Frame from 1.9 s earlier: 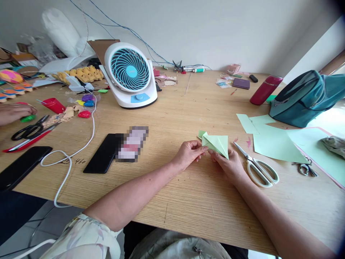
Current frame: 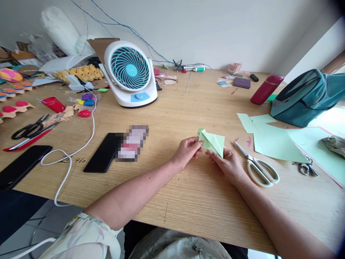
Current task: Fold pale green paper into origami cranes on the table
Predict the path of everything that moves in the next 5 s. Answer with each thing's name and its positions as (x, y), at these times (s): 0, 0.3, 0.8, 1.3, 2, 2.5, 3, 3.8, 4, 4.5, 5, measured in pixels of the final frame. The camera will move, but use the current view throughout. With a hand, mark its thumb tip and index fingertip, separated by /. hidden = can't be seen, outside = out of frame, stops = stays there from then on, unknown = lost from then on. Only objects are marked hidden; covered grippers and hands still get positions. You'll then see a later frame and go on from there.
pale green partly folded origami paper: (212, 142) (212, 142) (209, 140) (209, 138) (209, 140) (209, 141) (210, 139) (207, 136) (208, 136) (211, 137) (208, 135)
left hand: (205, 142)/(200, 149) (205, 142)/(201, 149) (201, 140)/(197, 148) (201, 138)/(196, 147) (211, 148)/(205, 151) (213, 148)/(205, 151) (204, 139)/(202, 149) (200, 136)/(197, 145) (204, 139)/(200, 147) (211, 145)/(203, 151) (206, 142)/(202, 149)
right hand: (207, 153)/(213, 161) (206, 152)/(210, 160) (207, 151)/(206, 158) (209, 150)/(203, 155) (206, 152)/(210, 159) (207, 152)/(211, 159) (212, 148)/(206, 154) (208, 150)/(209, 159) (209, 150)/(206, 156) (204, 153)/(207, 163) (207, 150)/(206, 159)

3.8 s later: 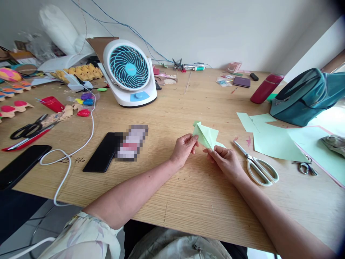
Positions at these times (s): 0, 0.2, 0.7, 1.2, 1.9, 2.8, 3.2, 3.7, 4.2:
pale green partly folded origami paper: (206, 135) (207, 135) (210, 136) (207, 135) (208, 137) (208, 141) (208, 144) (205, 141) (205, 142)
left hand: (200, 135)/(197, 145) (204, 138)/(199, 147) (210, 144)/(202, 151) (206, 141)/(202, 148) (203, 145)/(203, 149) (206, 148)/(204, 152) (208, 148)/(205, 151) (206, 144)/(204, 147) (210, 147)/(205, 148)
right hand: (208, 149)/(208, 159) (209, 149)/(205, 155) (204, 153)/(207, 162) (207, 150)/(206, 158) (214, 145)/(212, 156) (215, 145)/(213, 153) (211, 148)/(214, 155) (214, 147)/(215, 143) (211, 152)/(208, 148)

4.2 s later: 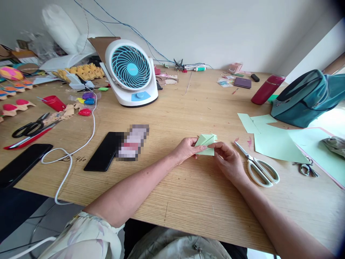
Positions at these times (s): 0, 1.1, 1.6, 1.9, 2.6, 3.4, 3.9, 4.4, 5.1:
pale green partly folded origami paper: (206, 142) (211, 141) (210, 142) (212, 141) (215, 141) (217, 141) (218, 141) (219, 141) (216, 140)
left hand: (211, 148)/(206, 148) (211, 150)/(209, 153) (211, 154)/(207, 154) (210, 152)/(207, 156) (211, 150)/(210, 159) (210, 152)/(203, 155) stops
right hand: (212, 152)/(209, 148) (215, 147)/(216, 148) (214, 147)/(217, 148) (215, 146)/(219, 147) (212, 149)/(214, 150) (213, 148)/(219, 153) (211, 149)/(218, 154) (213, 147)/(214, 155) (216, 146)/(218, 153)

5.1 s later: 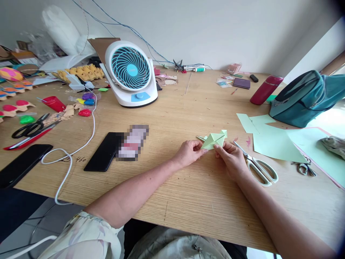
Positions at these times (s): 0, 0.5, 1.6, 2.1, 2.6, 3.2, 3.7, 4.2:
pale green partly folded origami paper: (215, 140) (210, 141) (211, 144) (211, 145) (210, 144) (209, 145) (208, 143) (210, 141)

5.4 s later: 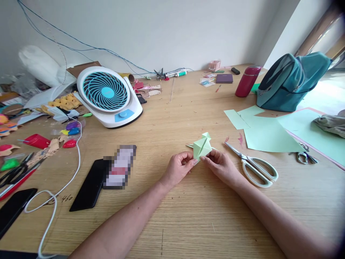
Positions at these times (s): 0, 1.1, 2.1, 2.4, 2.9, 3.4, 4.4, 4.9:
pale green partly folded origami paper: (202, 147) (194, 159) (196, 167) (196, 169) (195, 175) (194, 171) (191, 167) (194, 162)
left hand: (199, 160)/(194, 165) (197, 159)/(192, 162) (200, 163)/(190, 167) (197, 158)/(188, 166) (197, 157)/(190, 164) (195, 155)/(188, 162) (191, 152)/(185, 159) (190, 151)/(188, 146)
right hand: (199, 158)/(204, 161) (196, 163)/(206, 172) (199, 159)/(203, 167) (198, 159)/(204, 166) (196, 163)/(202, 170) (195, 163)/(197, 167) (193, 170)/(198, 168) (199, 159)/(196, 159)

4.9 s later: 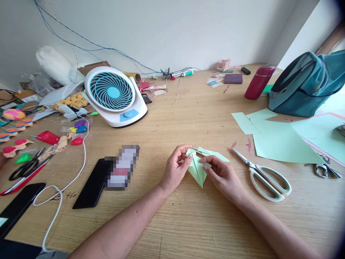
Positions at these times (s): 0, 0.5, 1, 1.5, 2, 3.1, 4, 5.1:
pale green partly folded origami paper: (197, 168) (201, 169) (203, 172) (205, 173) (199, 171) (193, 165) (194, 179) (195, 184)
left hand: (193, 157)/(192, 150) (192, 163)/(197, 156) (191, 167)/(199, 158) (195, 164)/(201, 163) (191, 158)/(193, 161) (193, 156)/(192, 163) (197, 166)/(204, 168) (207, 187)/(202, 177)
right hand: (203, 165)/(199, 164) (206, 160)/(202, 161) (207, 159)/(201, 161) (207, 159)/(201, 162) (203, 171)/(197, 157) (198, 173)/(197, 166) (207, 166)/(204, 154) (212, 176)/(202, 179)

